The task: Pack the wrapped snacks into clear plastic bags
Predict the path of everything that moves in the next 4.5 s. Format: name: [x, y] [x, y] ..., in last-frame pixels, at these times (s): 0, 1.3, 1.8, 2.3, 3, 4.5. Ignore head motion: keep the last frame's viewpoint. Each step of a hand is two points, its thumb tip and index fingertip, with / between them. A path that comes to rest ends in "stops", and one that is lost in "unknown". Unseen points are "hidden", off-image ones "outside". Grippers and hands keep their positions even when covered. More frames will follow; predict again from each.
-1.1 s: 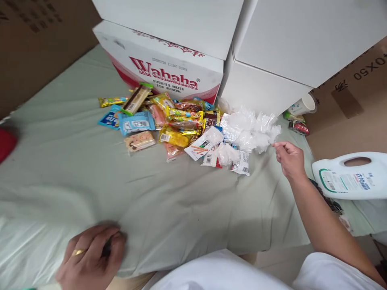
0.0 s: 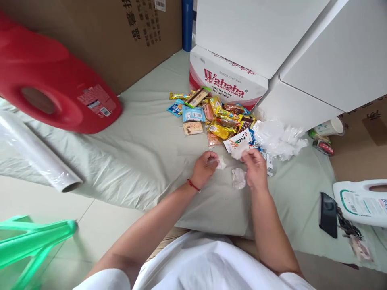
clear plastic sheet: [220, 163] [183, 171] [202, 165] [214, 175] [220, 170] [222, 165]
crumpled clear plastic piece: [239, 178] [213, 154] [313, 125] hidden hidden hidden
left hand: [223, 160]/[218, 157] [187, 147]/[186, 154] [209, 149]/[207, 146] [222, 158]/[215, 157] [228, 168]/[224, 165] [221, 166]/[218, 156]
right hand: [243, 154]/[244, 157] [211, 162]/[211, 152] [313, 129]/[305, 122] [224, 161]/[224, 164] [229, 160]/[229, 162] [228, 164]/[229, 164]

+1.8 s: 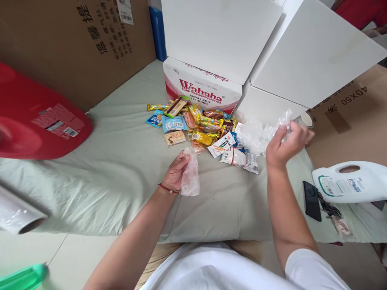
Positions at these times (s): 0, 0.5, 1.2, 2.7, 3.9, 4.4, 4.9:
clear plastic sheet: [190, 173] [203, 181] [209, 175] [211, 169] [227, 172] [213, 182] [229, 186]
left hand: [193, 156]/[191, 154] [206, 164]/[201, 163] [214, 173]/[211, 170] [208, 172]/[204, 161] [204, 165]/[199, 168] [203, 194]/[195, 196] unknown
right hand: [285, 126]/[278, 120] [209, 167]/[210, 170] [213, 165]/[215, 167] [214, 168]/[215, 168] [254, 190]/[254, 192] [229, 179]/[227, 181] [206, 194]/[204, 198]

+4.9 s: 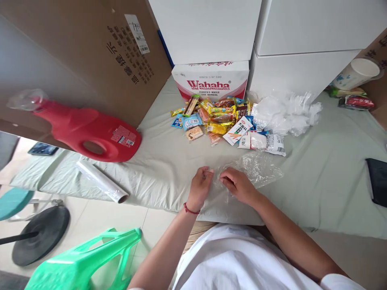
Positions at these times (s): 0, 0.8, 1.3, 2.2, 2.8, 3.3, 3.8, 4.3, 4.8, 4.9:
clear plastic sheet: [251, 172] [235, 180] [227, 188] [227, 187] [222, 178] [224, 178] [225, 182] [230, 182] stops
white snack packet with orange sticks print: [238, 130] [238, 130] [238, 130] [238, 130] [238, 130] [238, 130] [238, 130] [238, 130] [242, 127] [241, 145]
right hand: [223, 178]/[222, 182] [234, 179]/[239, 171] [234, 180]/[232, 183] [238, 174]/[233, 175] [245, 154]/[244, 153] [246, 211]/[240, 211] [256, 185]/[255, 181] [255, 144]/[249, 144] [244, 129]/[242, 129] [243, 144]/[240, 145]

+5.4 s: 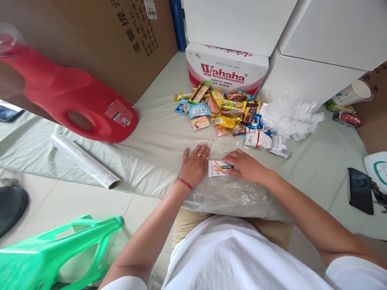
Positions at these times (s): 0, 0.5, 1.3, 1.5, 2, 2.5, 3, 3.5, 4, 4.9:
clear plastic sheet: [230, 181] [228, 180] [228, 175] [229, 174] [233, 172] [228, 177] [225, 175] [225, 162] [222, 157] [225, 163]
white snack packet with orange sticks print: [223, 168] [232, 156] [222, 167] [240, 165] [240, 165] [240, 165] [240, 165] [240, 165] [240, 165] hidden
red-edged brown snack packet: hidden hidden hidden hidden [240, 130] [223, 165] [224, 166] [224, 166] [224, 166] [229, 165]
left hand: [207, 158]/[211, 148] [207, 158]/[210, 147] [205, 156]/[208, 145] [205, 156]/[208, 145] [205, 156]/[208, 146] [203, 156]/[207, 147] [203, 200]/[206, 191] [194, 179]/[196, 179] [164, 153]/[170, 147] [217, 168]/[225, 161]
right hand: [226, 171]/[221, 162] [238, 162]/[230, 155] [229, 170]/[225, 162] [241, 132]/[236, 126] [243, 124]/[236, 120] [232, 175]/[222, 171] [255, 198]/[249, 188] [258, 170]/[253, 172] [248, 144]/[246, 142] [228, 152]/[227, 151]

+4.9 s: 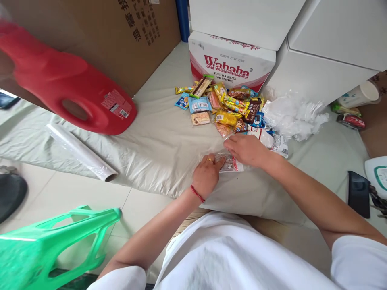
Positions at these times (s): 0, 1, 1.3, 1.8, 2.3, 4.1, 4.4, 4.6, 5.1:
clear plastic sheet: [225, 161] [216, 167] [217, 166] [226, 166] [229, 166] hidden [330, 107] [334, 111] [334, 111]
red-edged brown snack packet: [229, 164] [219, 166] [218, 165] [224, 168] [230, 165] hidden hidden hidden hidden
clear plastic sheet: hidden hidden hidden hidden hidden hidden hidden [277, 111] [264, 138]
left hand: [216, 165]/[224, 159] [188, 156]/[187, 163] [196, 155]/[195, 149] [220, 160]/[222, 166] [223, 166]/[216, 158] unknown
right hand: [229, 150]/[227, 149] [228, 172]/[214, 172] [228, 173]/[214, 173] [223, 181]/[214, 176] [244, 168]/[244, 167] unknown

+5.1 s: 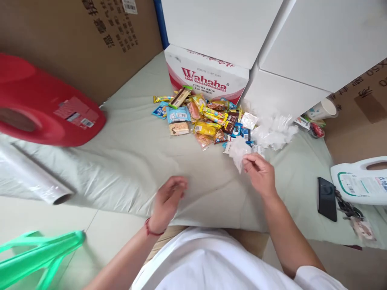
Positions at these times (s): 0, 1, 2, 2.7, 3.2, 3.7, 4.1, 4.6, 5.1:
clear plastic sheet: [239, 151] [224, 181] [234, 189] [212, 193] [201, 197] [206, 192] [198, 194] [194, 192] [203, 203]
left hand: [186, 182]/[186, 184] [213, 182]/[205, 184] [217, 169]/[218, 170] [186, 186]/[180, 190] [189, 186]/[183, 186] [174, 178]/[179, 180] [178, 181]/[176, 188] [169, 172]/[166, 177] [201, 181]/[198, 162]
right hand: [244, 161]/[240, 159] [233, 177]/[232, 180] [246, 184]/[242, 185] [245, 170]/[245, 171] [218, 177]/[212, 173] [193, 179]/[188, 181] [195, 180]/[189, 182] [221, 214]/[208, 214] [223, 234]/[212, 233]

